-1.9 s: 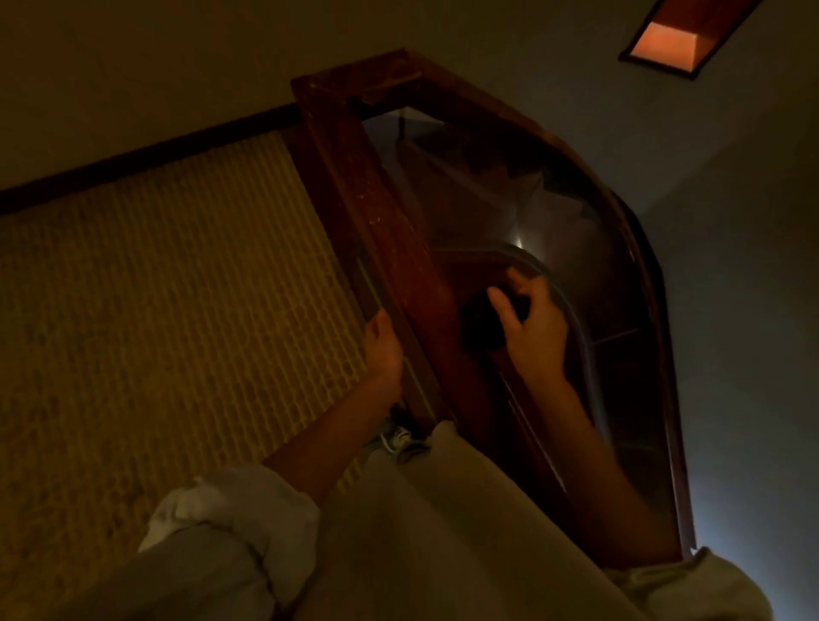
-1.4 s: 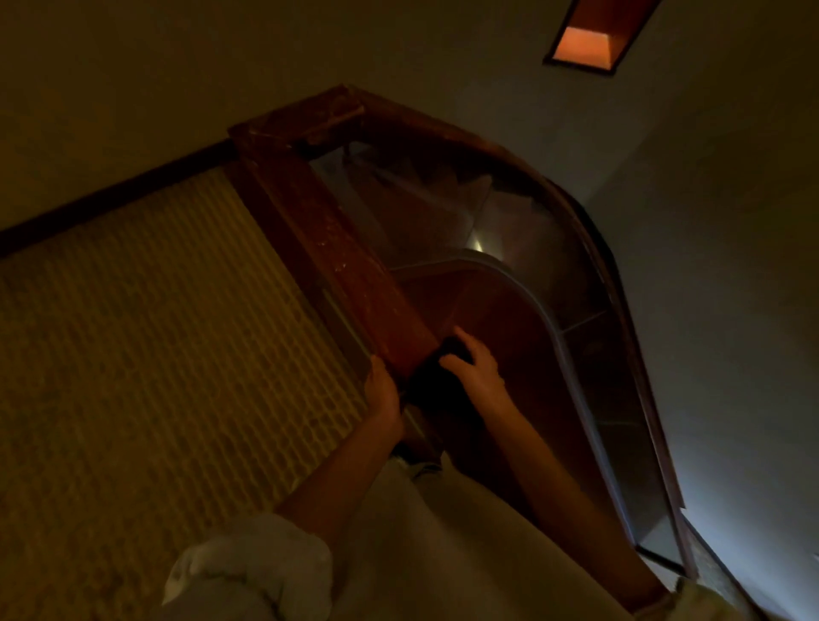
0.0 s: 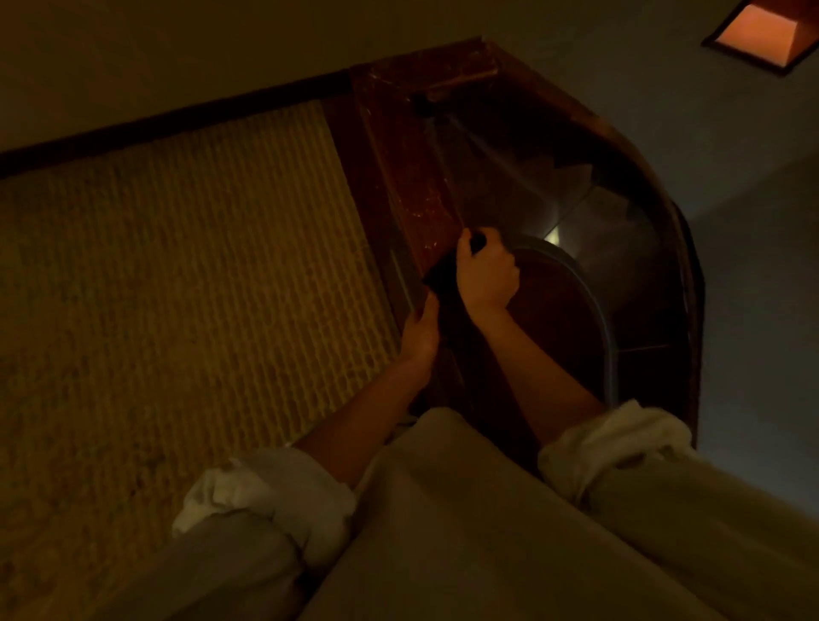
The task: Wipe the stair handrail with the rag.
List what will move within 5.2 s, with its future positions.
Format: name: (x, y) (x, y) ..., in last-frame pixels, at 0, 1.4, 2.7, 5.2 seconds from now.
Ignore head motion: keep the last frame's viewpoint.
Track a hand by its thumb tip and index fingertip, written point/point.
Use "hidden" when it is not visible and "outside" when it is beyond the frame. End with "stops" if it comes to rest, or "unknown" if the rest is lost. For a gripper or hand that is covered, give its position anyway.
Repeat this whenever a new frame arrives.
black rag: (453, 273) (450, 245) (463, 345) (443, 278)
left hand: (433, 290)/(438, 298) (440, 293)/(450, 303) (408, 344)/(424, 350) (449, 258)/(396, 267)
right hand: (469, 233)/(480, 235) (467, 216)/(467, 212) (425, 348)/(474, 300) (472, 319)/(492, 292)

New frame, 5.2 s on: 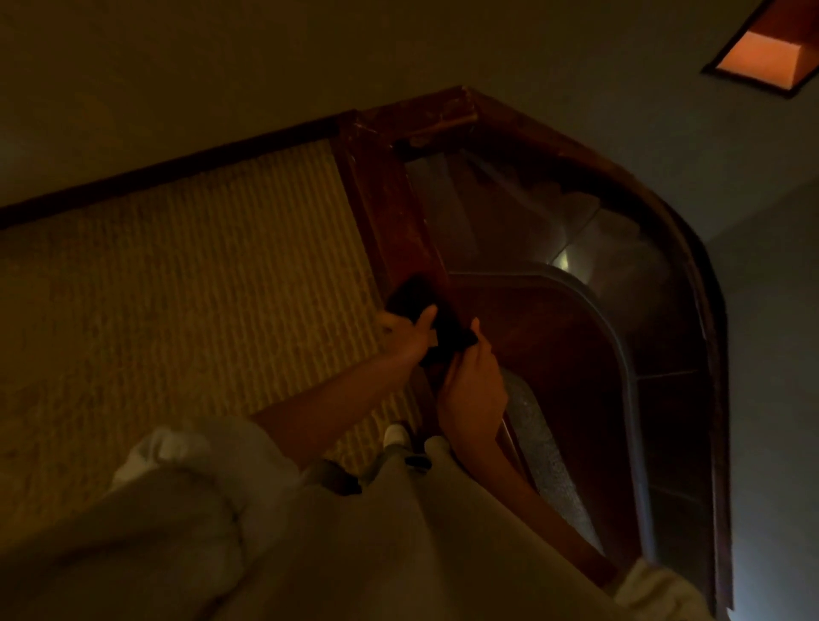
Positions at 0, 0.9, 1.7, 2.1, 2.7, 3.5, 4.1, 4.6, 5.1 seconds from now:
black rag: (425, 315) (396, 285) (514, 266) (447, 314) (428, 241) (408, 197) (398, 175) (420, 225) (417, 209)
left hand: (429, 296)/(381, 304) (399, 274)/(361, 265) (418, 275)/(381, 238) (389, 268)/(384, 270) (378, 248)/(372, 251) (382, 247)/(386, 251) (386, 263)/(380, 262) (383, 254)/(388, 257) (384, 252)/(387, 258)
right hand: (453, 356)/(474, 329) (463, 348)/(481, 318) (498, 278)/(520, 250) (460, 280)/(461, 311) (415, 225)/(434, 251) (387, 184)/(416, 211) (380, 165)/(406, 191) (399, 209)/(419, 233) (396, 196)/(413, 218)

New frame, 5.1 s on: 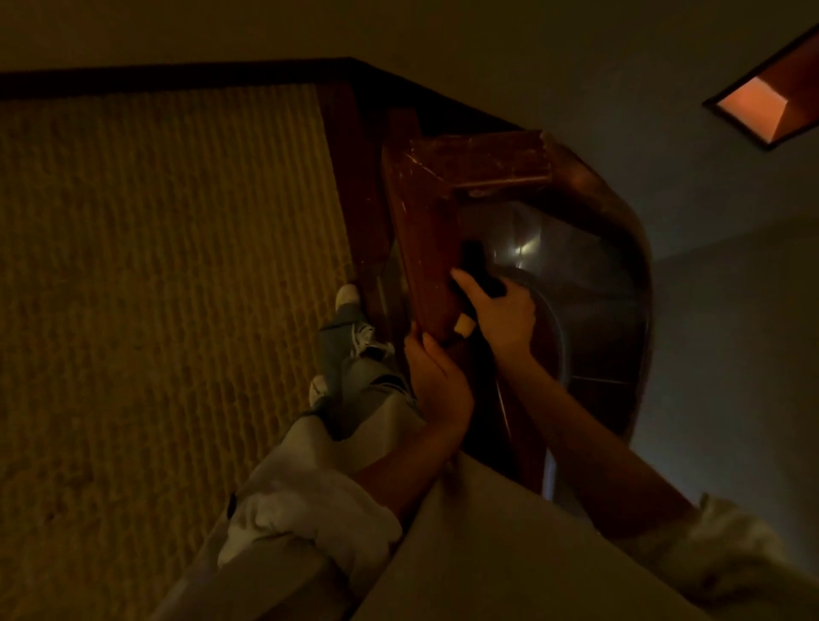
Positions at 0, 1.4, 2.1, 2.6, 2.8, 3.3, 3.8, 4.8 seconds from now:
black rag: (473, 289) (460, 309) (442, 323) (411, 228) (428, 308) (423, 281) (415, 243) (407, 227)
left hand: (425, 331)/(420, 326) (395, 307)/(391, 302) (449, 307)/(407, 292) (442, 230)/(384, 209) (457, 309)/(400, 277) (452, 285)/(397, 257) (451, 249)/(394, 221) (440, 227)/(391, 213)
right hand: (453, 270)/(465, 295) (477, 291)/(490, 288) (508, 314)/(500, 294) (490, 311)/(478, 312) (487, 312)/(479, 310) (488, 313)/(477, 314) stops

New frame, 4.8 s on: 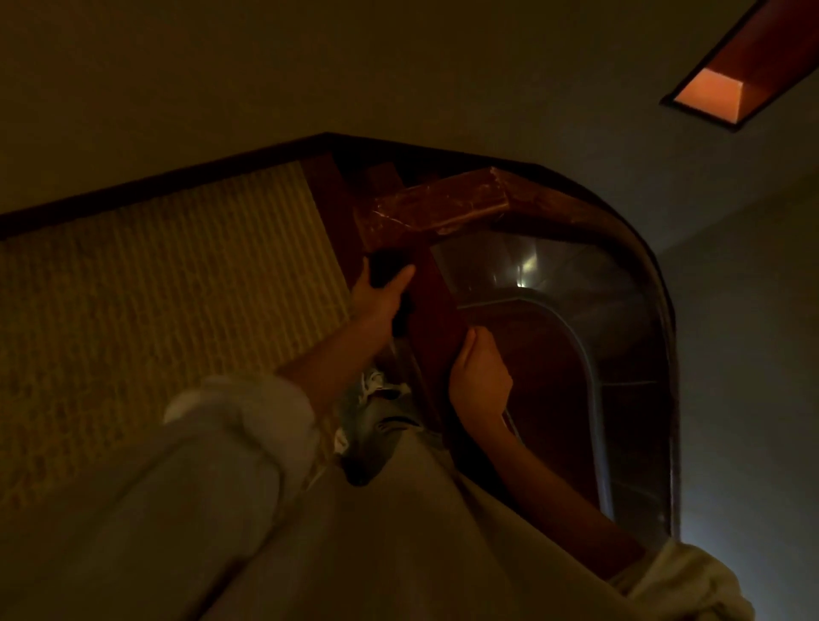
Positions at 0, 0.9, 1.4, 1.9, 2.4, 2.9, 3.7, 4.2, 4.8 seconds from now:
black rag: (386, 273) (360, 222) (363, 184) (348, 196) (362, 197) (383, 224) (436, 196) (395, 212) (474, 177)
left hand: (414, 268)/(371, 263) (381, 231)/(341, 192) (367, 202)/(372, 158) (338, 213)/(361, 198) (359, 204)/(375, 200) (372, 244)/(396, 219) (438, 208)/(442, 198) (395, 224)/(405, 209) (482, 189)/(478, 183)
right hand: (473, 335)/(466, 344) (478, 285)/(474, 278) (429, 227)/(419, 227) (427, 256)/(427, 261) (432, 256)/(437, 263) (444, 261)/(442, 266) (437, 256)/(434, 268) stops

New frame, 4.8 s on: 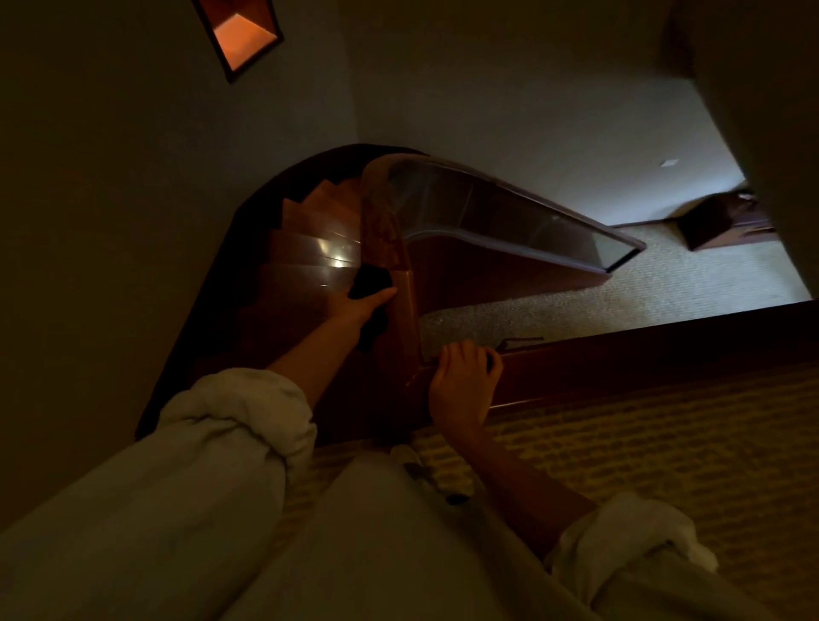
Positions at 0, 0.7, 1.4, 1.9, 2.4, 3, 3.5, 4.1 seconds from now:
black rag: (371, 292) (374, 337) (406, 361) (457, 336) (418, 370) (411, 362) (410, 323) (401, 276)
left hand: (396, 289)/(370, 289) (400, 335)/(374, 335) (419, 396)/(372, 287) (407, 334)/(364, 288) (355, 367)/(364, 373) (352, 369)/(368, 377) (350, 372)/(367, 379) (349, 305)/(363, 315)
right hand: (450, 353)/(446, 359) (450, 352)/(446, 357) (422, 334)/(414, 321) (474, 319)/(471, 288) (419, 371)/(420, 333) (394, 358)/(421, 345) (395, 313)/(422, 298) (387, 266)/(412, 257)

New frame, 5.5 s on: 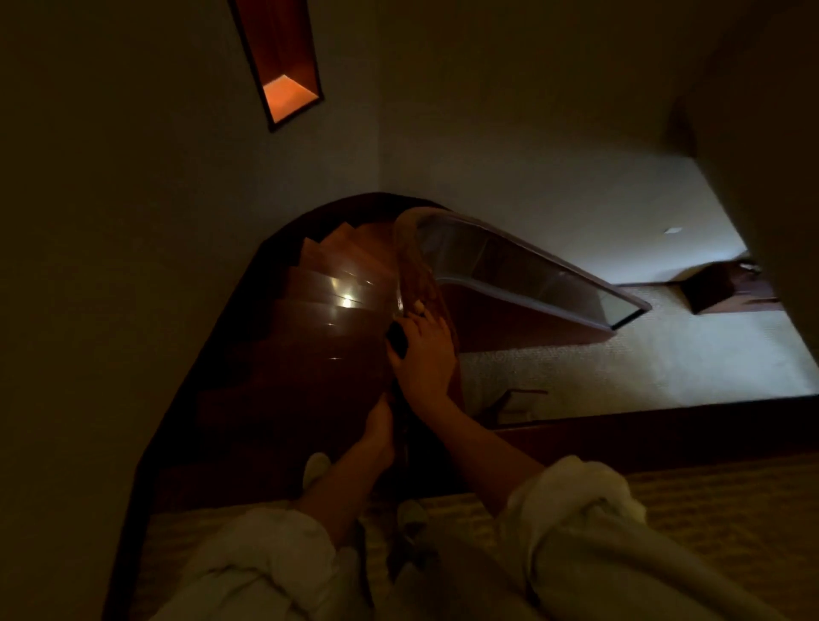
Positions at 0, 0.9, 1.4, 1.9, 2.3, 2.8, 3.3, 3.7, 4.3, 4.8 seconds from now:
black rag: (407, 338) (419, 349) (456, 355) (467, 367) (462, 376) (461, 349) (442, 357) (419, 368) (409, 317) (410, 323)
left hand: (391, 390)/(408, 390) (388, 359)/(412, 387) (412, 342)/(415, 377) (409, 337)/(405, 356) (407, 338)/(406, 357) (408, 336)/(401, 356) (380, 344)/(386, 351) (400, 359)/(399, 366) (409, 308)/(381, 324) (411, 317)/(384, 328)
right hand: (387, 346)/(398, 325) (396, 356)/(421, 332) (458, 327)/(457, 342) (464, 330)/(451, 348) (460, 339)/(448, 361) (469, 323)/(474, 338) (437, 332)/(469, 344) (406, 364)/(431, 353) (471, 364)/(465, 372) (471, 368)/(465, 379)

